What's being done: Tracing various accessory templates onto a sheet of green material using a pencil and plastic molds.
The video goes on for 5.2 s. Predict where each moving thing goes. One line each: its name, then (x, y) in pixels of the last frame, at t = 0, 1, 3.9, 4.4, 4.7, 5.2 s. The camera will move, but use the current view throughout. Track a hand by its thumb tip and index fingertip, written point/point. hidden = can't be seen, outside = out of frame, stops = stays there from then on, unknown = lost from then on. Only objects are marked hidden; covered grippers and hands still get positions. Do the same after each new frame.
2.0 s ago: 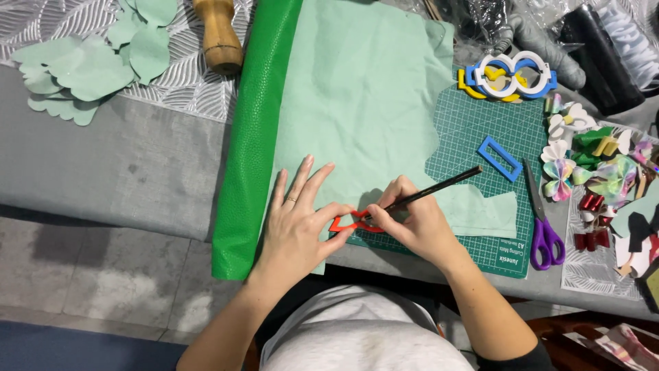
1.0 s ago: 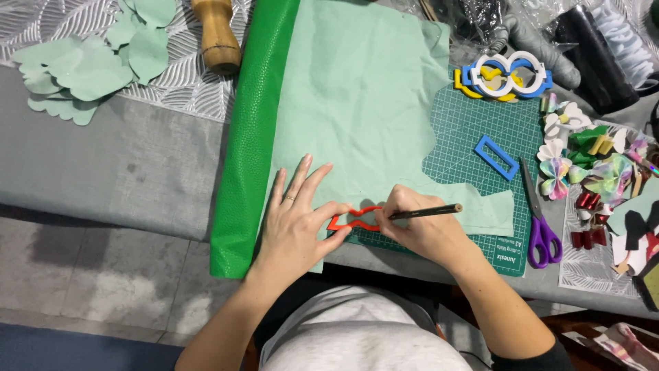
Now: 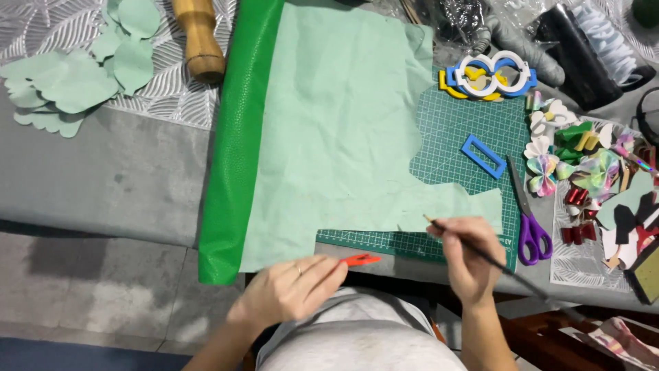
black pencil: (484, 257) (491, 227) (467, 98) (504, 81) (554, 117) (505, 205)
red bow template: (356, 261) (444, 192) (497, 52) (503, 61) (507, 67) (507, 67)
yellow bow template: (470, 87) (470, 87) (450, 80) (483, 68) (521, 76) (486, 186)
left hand: (328, 274)/(338, 263) (324, 299)/(329, 287) unknown
right hand: (452, 231)/(458, 224) (481, 199)/(474, 187) (456, 103)/(467, 77) (487, 70)/(493, 62) (539, 80)/(555, 68) (478, 181)/(475, 166)

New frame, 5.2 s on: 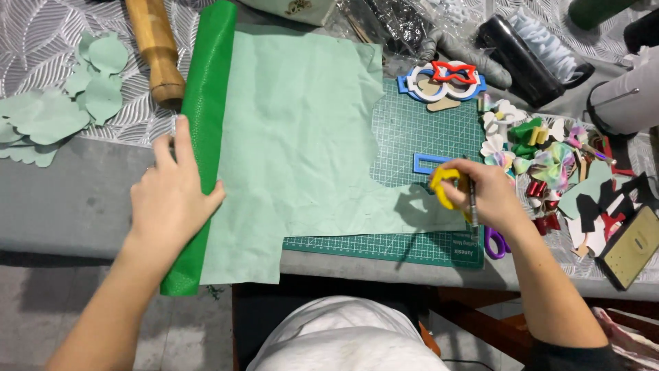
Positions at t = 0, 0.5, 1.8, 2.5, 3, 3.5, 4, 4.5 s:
black pencil: (473, 204) (441, 216) (504, 147) (387, 233) (407, 234) (384, 234) (389, 224) (393, 230)
yellow bow template: (448, 187) (427, 210) (495, 140) (368, 232) (379, 219) (309, 226) (327, 217) (329, 221)
partly rolled green leather sheet: (290, 142) (276, 144) (342, 86) (312, 105) (306, 107) stops
left hand: (220, 186)/(177, 120) (163, 171)/(155, 129) (263, 141)/(216, 77) (219, 217)/(213, 195) (260, 236)/(262, 206) (299, 254)/(272, 194) (315, 245)/(299, 203) (316, 242)/(303, 205)
right hand: (445, 183)/(441, 169) (420, 212)/(424, 186) (491, 136)/(499, 120) (371, 225)/(351, 201) (377, 229)/(365, 200) (351, 241)/(347, 209) (362, 223)/(359, 199) (365, 229)/(364, 202)

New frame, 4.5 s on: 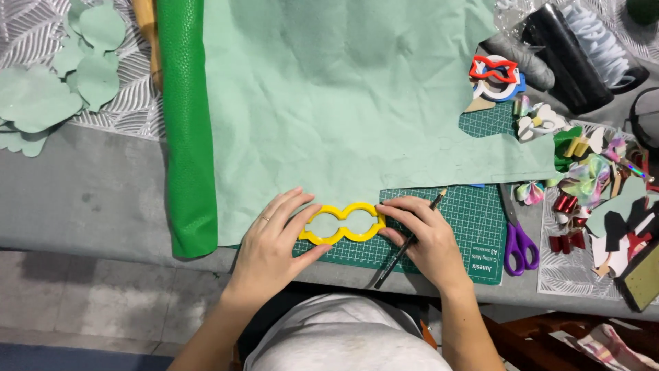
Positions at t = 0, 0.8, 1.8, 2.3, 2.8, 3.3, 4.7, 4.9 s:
black pencil: (410, 239) (412, 237) (413, 240) (413, 239) (414, 238) (445, 238) (410, 237) (415, 238)
left hand: (326, 247)/(315, 207) (329, 246)/(318, 206) (331, 246)/(320, 205) (330, 245)/(320, 206) (335, 244)/(335, 205) stops
right hand: (380, 234)/(381, 206) (382, 234)/(383, 206) (384, 234)/(386, 206) (384, 234)/(385, 206) (384, 232)/(384, 205) (397, 207)/(394, 199) (376, 228)/(382, 202) (384, 225)/(387, 198)

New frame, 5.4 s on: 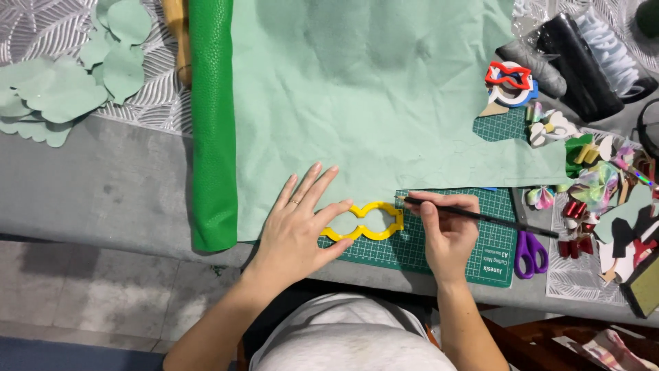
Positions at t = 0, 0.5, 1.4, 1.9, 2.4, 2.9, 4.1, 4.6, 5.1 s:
black pencil: (479, 216) (411, 232) (394, 224) (400, 216) (405, 177) (418, 179) (424, 245) (431, 236) (409, 238)
right hand: (423, 205)/(435, 200) (360, 220)/(377, 218) (341, 223)/(358, 223) (351, 222)/(367, 219) (365, 207)/(378, 202) (374, 205)/(387, 200) (363, 218)/(381, 219) (374, 215)/(392, 218) (381, 233)/(388, 199)

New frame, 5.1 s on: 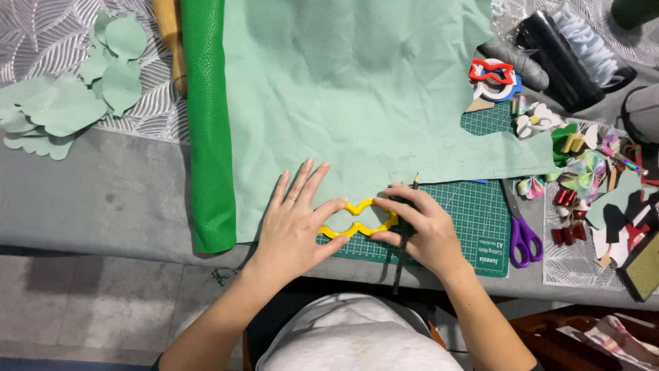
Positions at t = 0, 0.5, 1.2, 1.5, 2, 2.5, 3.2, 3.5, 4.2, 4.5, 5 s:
black pencil: (405, 235) (403, 232) (444, 206) (432, 216) (435, 229) (447, 239) (429, 224) (426, 223) (423, 169) (428, 170) (426, 231)
left hand: (345, 239)/(343, 205) (372, 238)/(373, 202) (368, 238)/(369, 205) (366, 238)/(367, 205) (367, 237)/(366, 205) (367, 238)/(365, 207) (364, 236)/(364, 206) (364, 236)/(364, 206) (366, 237)/(365, 206) (366, 236)/(363, 207) (339, 250)/(334, 196)
right hand: (378, 231)/(382, 198) (375, 237)/(382, 200) (406, 213)/(412, 204) (383, 212)/(398, 211) (385, 210)/(402, 211) (396, 214)/(415, 218) (381, 218)/(396, 217) (378, 219)/(393, 218) (387, 202)/(400, 197) (392, 201)/(405, 197) (399, 232)/(398, 203)

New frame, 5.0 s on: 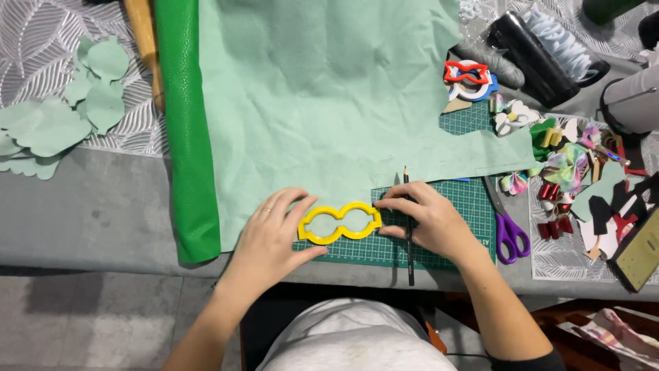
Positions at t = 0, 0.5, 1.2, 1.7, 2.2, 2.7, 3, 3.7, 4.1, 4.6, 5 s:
black pencil: (409, 227) (406, 198) (404, 200) (403, 198) (403, 197) (402, 198) (401, 197) (396, 182) (414, 178) (366, 190) (369, 197)
yellow bow template: (340, 223) (336, 192) (337, 198) (336, 198) (336, 197) (336, 197) (336, 197) (334, 195) (334, 196) (323, 197) (323, 198)
left hand: (324, 250)/(314, 197) (314, 215)/(304, 178) (318, 219)/(308, 183) (319, 220)/(309, 185) (320, 219)/(309, 183) (320, 218)/(312, 180) (319, 218)/(312, 182) (327, 216)/(323, 181) (327, 217)/(321, 184) (324, 216)/(319, 184) (320, 217)/(319, 185)
right hand: (383, 229)/(380, 201) (378, 201)/(377, 175) (377, 205)/(375, 179) (377, 205)/(374, 180) (376, 204)/(374, 178) (377, 204)/(374, 179) (376, 204)/(374, 180) (382, 195)/(376, 173) (415, 161)/(376, 187) (322, 195)/(337, 191) (318, 196)/(335, 192)

